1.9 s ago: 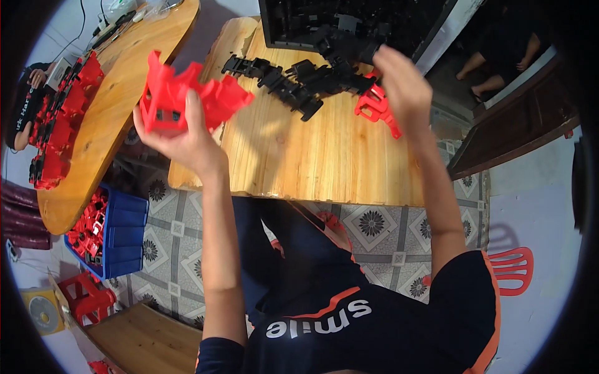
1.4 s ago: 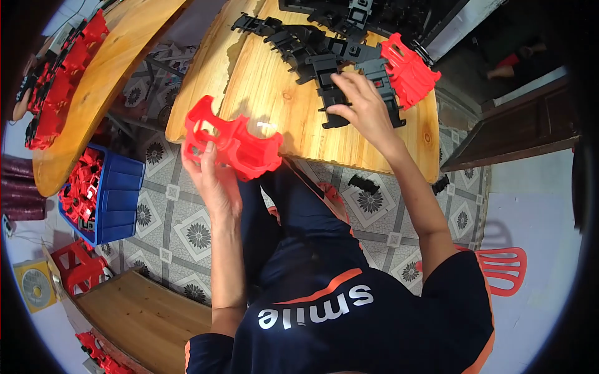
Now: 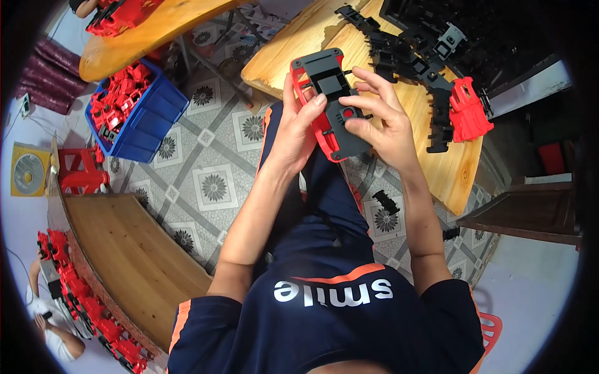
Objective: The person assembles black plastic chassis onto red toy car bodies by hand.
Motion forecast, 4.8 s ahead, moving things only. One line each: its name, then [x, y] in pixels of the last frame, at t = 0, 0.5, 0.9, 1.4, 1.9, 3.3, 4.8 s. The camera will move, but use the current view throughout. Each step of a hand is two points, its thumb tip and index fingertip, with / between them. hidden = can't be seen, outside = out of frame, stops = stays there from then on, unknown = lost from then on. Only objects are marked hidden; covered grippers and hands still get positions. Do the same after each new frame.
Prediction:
red toy car body: [316, 117] [299, 126] [107, 51] hidden hidden hidden hidden
black plastic chassis: [335, 103] [322, 120] [98, 39] hidden hidden hidden hidden
black plastic chassis: [386, 202] [386, 202] [386, 202] [386, 202] [386, 202] [403, 45] hidden
black plastic chassis: [451, 233] [451, 233] [451, 233] [451, 233] [451, 233] [486, 71] hidden
red toy car body: hidden hidden hidden hidden [448, 127] hidden [405, 97]
left hand: [325, 98]/[300, 69] [322, 131]/[269, 80] [82, 58]/[81, 53] [96, 57]/[67, 53] [377, 227]/[400, 214] [412, 58]/[435, 32] [454, 197]/[462, 171]
right hand: [347, 123]/[348, 92] [325, 101]/[321, 70] [350, 156]/[350, 139] [426, 255]/[427, 245] [435, 235]/[440, 240] [486, 78]/[487, 62] [405, 93]/[406, 88]

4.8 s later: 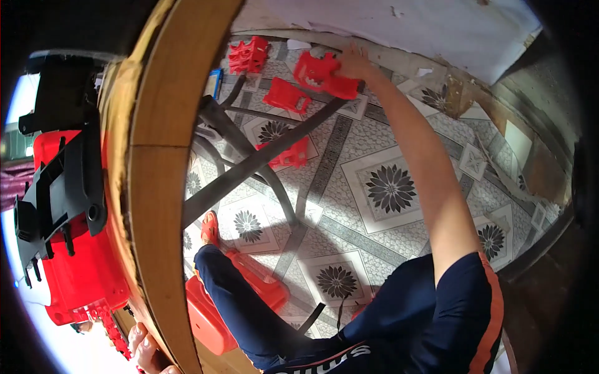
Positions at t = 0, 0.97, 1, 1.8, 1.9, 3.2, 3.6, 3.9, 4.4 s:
red toy car body: [323, 75] [278, 111] [279, 112] [275, 106] [277, 107] hidden [47, 221] [60, 190] [45, 227]
red toy car body: hidden hidden hidden hidden hidden hidden hidden [26, 102] [13, 189]
left hand: [191, 370]/[158, 352] [191, 373]/[164, 369] outside/[164, 371] outside outside/[177, 373] outside [67, 241]/[58, 207] [79, 205]/[78, 165] [52, 237]/[52, 193]
right hand: [333, 64]/[335, 53] [270, 101]/[251, 77] [268, 105]/[251, 79] [283, 109]/[285, 102] [284, 107]/[287, 102] outside [53, 219]/[35, 175] [77, 179]/[46, 135] [42, 231]/[33, 226]

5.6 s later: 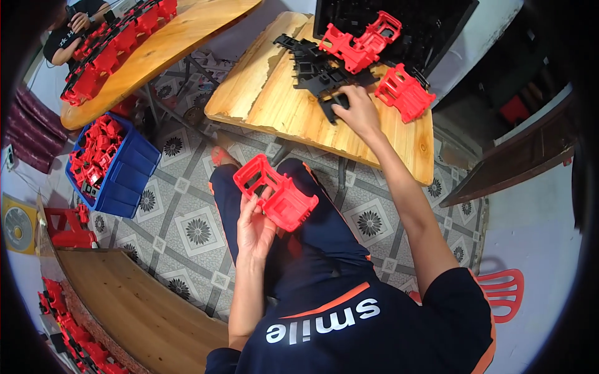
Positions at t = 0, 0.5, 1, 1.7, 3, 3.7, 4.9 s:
red toy car body: [275, 193] [247, 189] [279, 145] [263, 150] [174, 133] hidden hidden
black plastic chassis: [337, 105] [363, 116] [368, 123] [273, 128] [182, 150] hidden hidden
left hand: [254, 198]/[252, 183] [224, 194]/[226, 179] [260, 146]/[247, 131] [259, 148]/[228, 133] [157, 147]/[159, 135] unknown
right hand: [335, 107]/[348, 91] [382, 116]/[380, 108] [373, 115]/[367, 108] [290, 147]/[296, 132] [218, 135]/[202, 116] [206, 171]/[200, 172] [218, 177]/[213, 176]

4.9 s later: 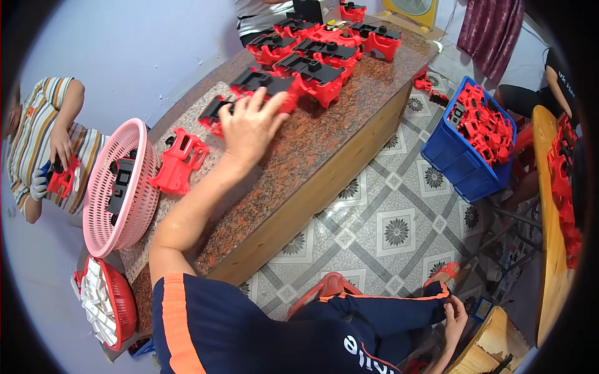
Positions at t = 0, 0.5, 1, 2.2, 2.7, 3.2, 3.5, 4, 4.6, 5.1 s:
black plastic chassis: hidden hidden hidden outside outside outside outside [454, 371] [445, 368] [452, 362]
red toy car with black chassis: [225, 116] [232, 77] hidden hidden hidden hidden hidden hidden hidden hidden
left hand: [285, 116]/[282, 94] [264, 66]/[262, 46] [439, 162]/[467, 149] [466, 358]/[470, 340] [464, 358]/[468, 345] [462, 364]/[472, 344] [456, 371]/[475, 336] [456, 373]/[477, 332] outside/[475, 338] [464, 371]/[486, 343]
right hand: [449, 305]/[451, 298] [442, 322]/[445, 315] [431, 348]/[439, 343] unknown

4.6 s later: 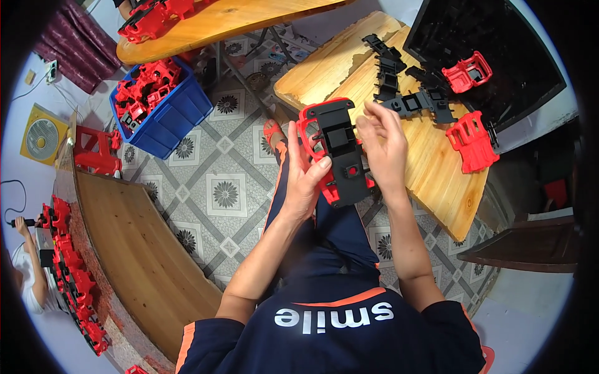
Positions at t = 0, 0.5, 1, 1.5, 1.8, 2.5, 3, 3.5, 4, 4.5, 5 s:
red toy car body: [318, 154] [309, 139] [141, 208] [93, 304] hidden hidden hidden hidden hidden hidden hidden
black plastic chassis: [342, 152] [330, 146] [163, 156] [86, 298] hidden hidden hidden hidden hidden hidden hidden
red toy car body: [467, 72] [467, 72] [467, 72] [467, 72] [467, 72] [474, 67] [453, 72] [348, 148] [324, 145] [321, 140] [282, 94]
black plastic chassis: [407, 104] [407, 104] [407, 104] [407, 104] [407, 104] [407, 104] [400, 100] [394, 97] [348, 141] [338, 140] [301, 98]
left hand: [330, 157]/[293, 124] [326, 138]/[296, 109] [152, 200]/[120, 198] [80, 304]/[80, 301] [78, 269]/[73, 283] [389, 128]/[383, 94] [372, 86]/[354, 63] [327, 133]/[323, 123] [321, 128]/[302, 117] [336, 135]/[306, 107] [290, 87]/[256, 69]
right hand: [357, 119]/[364, 108] [337, 107]/[329, 95] [248, 169]/[231, 119] [281, 174]/[272, 164] [326, 161]/[326, 158] [464, 85]/[474, 74] [469, 72]/[470, 62] [397, 98]/[408, 95] [362, 165]/[350, 148] [350, 138]/[355, 116] [311, 144]/[329, 86]

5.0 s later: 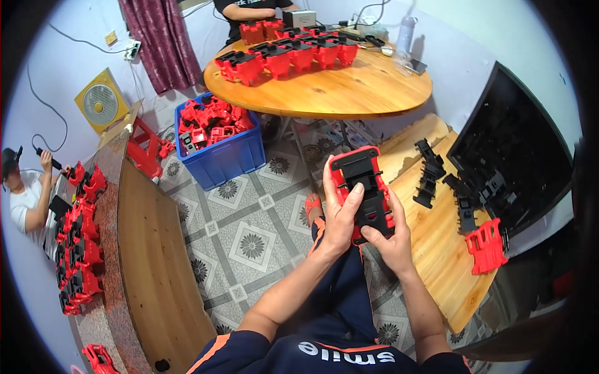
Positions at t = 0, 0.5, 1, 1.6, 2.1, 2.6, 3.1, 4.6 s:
red toy car body: [356, 192] [310, 52] [264, 39] hidden hidden hidden hidden hidden
black plastic chassis: [363, 194] [334, 43] [264, 33] hidden hidden hidden hidden hidden
red toy car body: [486, 246] [486, 246] [486, 246] [486, 246] [486, 246] [486, 246] [477, 243] [427, 223]
red toy car with black chassis: [238, 68] [238, 65] [231, 57] [270, 56] hidden hidden hidden hidden
left hand: [359, 184]/[333, 157] [263, 76]/[241, 51] [234, 57]/[228, 45] [287, 68]/[268, 41] [271, 60]/[255, 38] [372, 196]/[358, 169] [425, 254]/[436, 228] [418, 217]/[413, 205]
right hand: [361, 233]/[385, 188] [343, 51]/[343, 46] [264, 33]/[273, 34] [339, 55]/[361, 34] [357, 49]/[372, 46] [424, 203]/[444, 186] [503, 247]/[512, 254] [475, 235]/[478, 231]

